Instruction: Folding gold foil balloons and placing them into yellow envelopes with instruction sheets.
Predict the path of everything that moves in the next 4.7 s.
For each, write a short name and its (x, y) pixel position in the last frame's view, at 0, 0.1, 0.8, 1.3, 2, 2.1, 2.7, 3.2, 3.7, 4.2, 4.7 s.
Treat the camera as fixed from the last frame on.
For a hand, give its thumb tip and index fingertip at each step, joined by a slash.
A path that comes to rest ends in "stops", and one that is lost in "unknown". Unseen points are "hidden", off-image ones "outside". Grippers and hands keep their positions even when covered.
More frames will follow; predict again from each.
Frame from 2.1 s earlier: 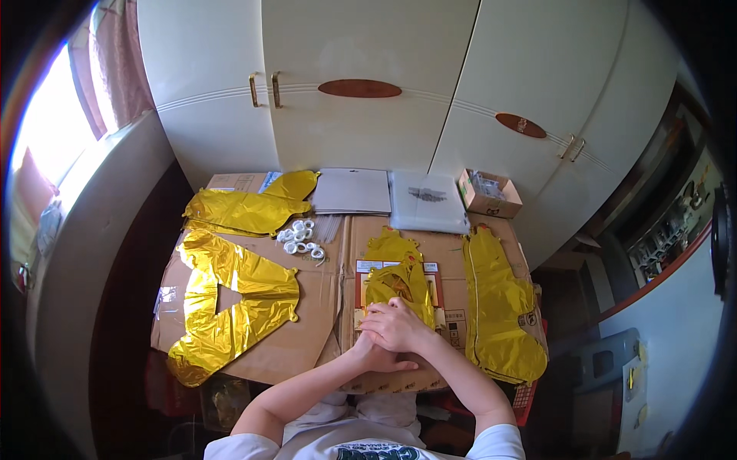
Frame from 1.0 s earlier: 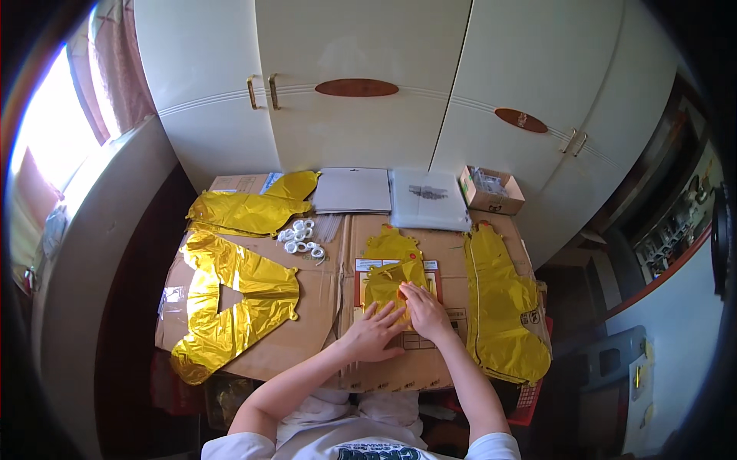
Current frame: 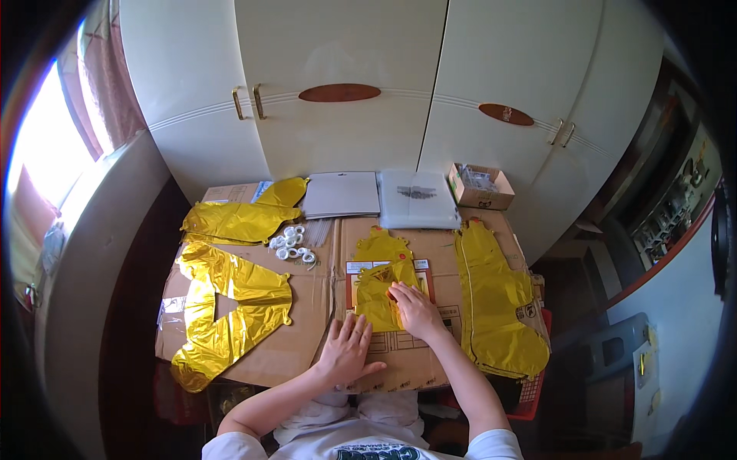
printed FALL card: (389, 289) (389, 289) (389, 289) (389, 289) (391, 289) (395, 281) (481, 254) (480, 274) stops
left hand: (383, 364)/(366, 324) (380, 358)/(358, 318) (404, 369)/(400, 320) unknown
right hand: (400, 304)/(393, 288) (399, 304)/(392, 288) (398, 296)/(394, 279) (410, 261)/(411, 245) (419, 267)/(419, 261) (424, 258)/(423, 255) (517, 253)/(519, 249) (450, 296)/(444, 290) (431, 306)/(416, 301) (423, 314)/(409, 308) (422, 316)/(409, 309)

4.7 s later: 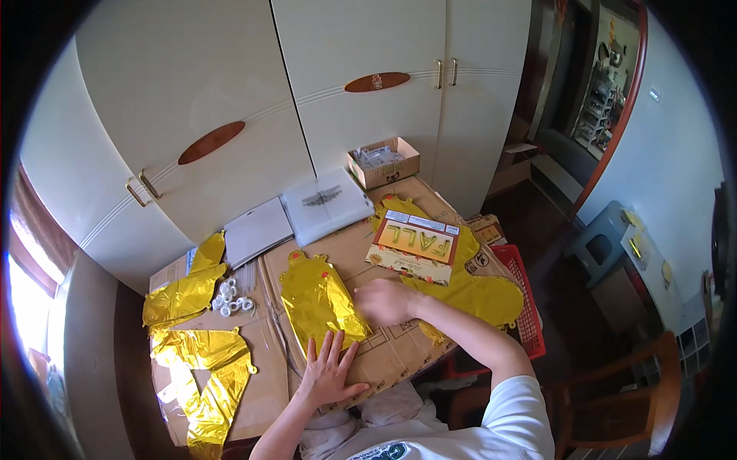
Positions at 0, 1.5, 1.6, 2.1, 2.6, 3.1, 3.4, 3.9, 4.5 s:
right hand: (375, 312)/(360, 310) (368, 309)/(358, 301) (364, 308)/(355, 299) (359, 305)/(355, 297) (349, 288)/(354, 286) (350, 296)/(345, 286) (363, 308)/(352, 294) (369, 318)/(364, 315) (384, 332)/(371, 330)

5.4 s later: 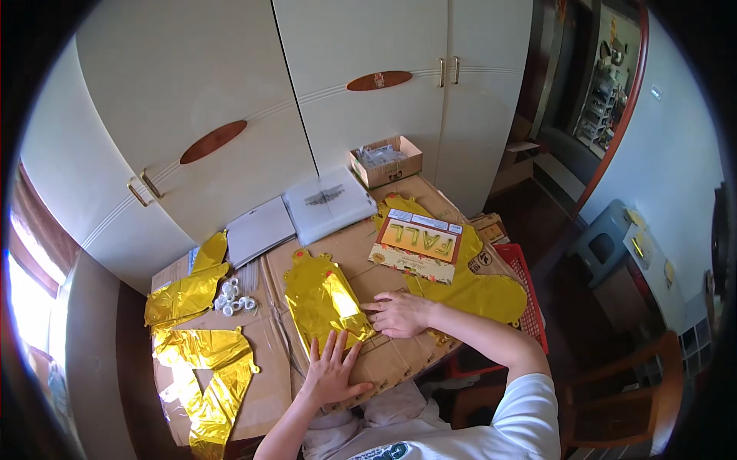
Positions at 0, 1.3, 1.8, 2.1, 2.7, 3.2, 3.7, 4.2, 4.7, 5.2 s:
right hand: (383, 332)/(376, 328) (384, 328)/(372, 321) (377, 322)/(363, 311) (370, 319)/(356, 307) (368, 315)/(358, 303) (355, 294)/(359, 287) (350, 275)/(346, 266) (349, 330)/(336, 312) (353, 327)/(341, 309) (353, 327)/(343, 308)

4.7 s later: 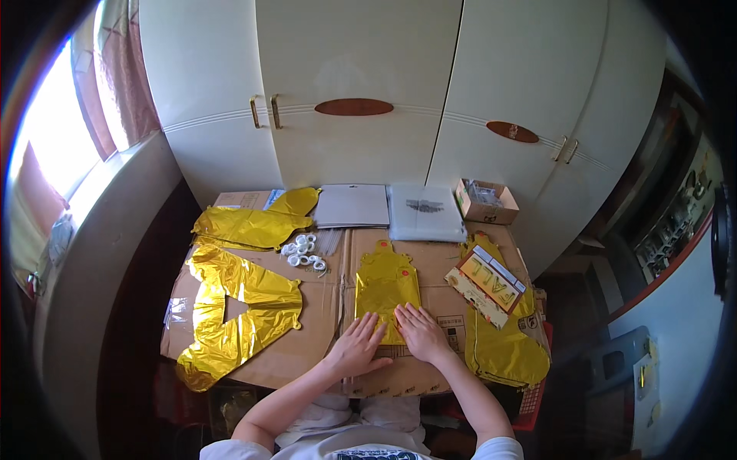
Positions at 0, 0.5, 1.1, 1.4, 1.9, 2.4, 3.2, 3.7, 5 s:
left hand: (391, 361)/(383, 321) (381, 360)/(376, 323) (363, 311)/(359, 285) (353, 293)/(351, 275) (367, 313)/(366, 286) (356, 304)/(356, 286) (357, 309)/(356, 279) (357, 314)/(359, 281) (358, 305)/(352, 264)

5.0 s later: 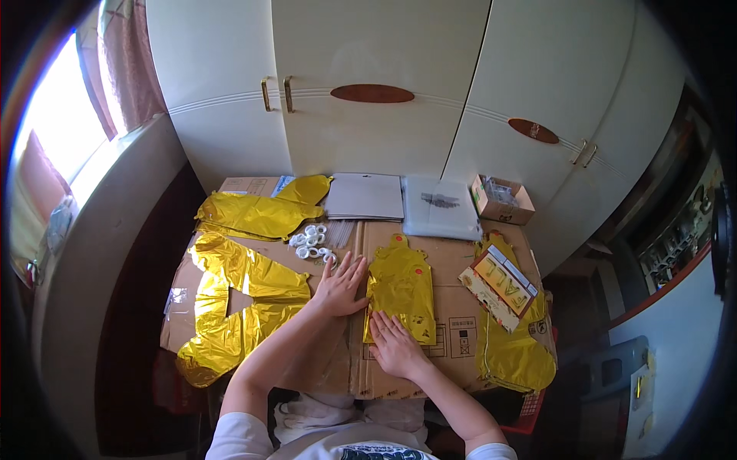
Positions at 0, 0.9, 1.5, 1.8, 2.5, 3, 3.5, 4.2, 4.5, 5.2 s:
folded gold foil balloon: (401, 292) (400, 291) (399, 295) (401, 295) (403, 332) (409, 333) (413, 308) (413, 308) (413, 308) (401, 304)
printed FALL card: (499, 287) (499, 287) (499, 287) (499, 287) (499, 287) (500, 282) (430, 352) (394, 366) stops
left hand: (367, 301)/(362, 258) (368, 264)/(348, 233) (392, 381)/(387, 338) (388, 374)/(385, 329) (378, 410)/(380, 368) (377, 403)/(374, 363) (368, 387)/(366, 360) (354, 398)/(383, 385) (358, 411)/(376, 377) (390, 404)/(391, 376)
right hand: (371, 347)/(373, 318) (371, 347)/(372, 319) (407, 359)/(420, 329) (408, 357)/(423, 326) (412, 396)/(422, 364) (485, 303)/(489, 285) (424, 396)/(417, 384) (409, 376)/(409, 352) (408, 374)/(409, 350) (402, 274)/(412, 255)

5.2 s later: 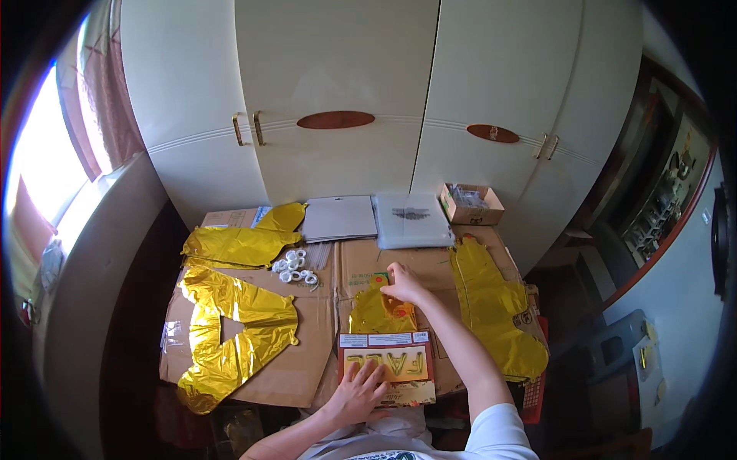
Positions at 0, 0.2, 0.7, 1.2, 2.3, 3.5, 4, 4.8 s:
folded gold foil balloon: (382, 313) (383, 312) (370, 317) (379, 317) (373, 331) (378, 349) (381, 345) (390, 341)
right hand: (382, 287)/(390, 269) (379, 286)/(386, 274) (386, 316)/(385, 308) (382, 311)/(385, 286) (395, 324)/(396, 325) (393, 365)/(390, 357) (394, 368)/(389, 359) (395, 372)/(394, 363)

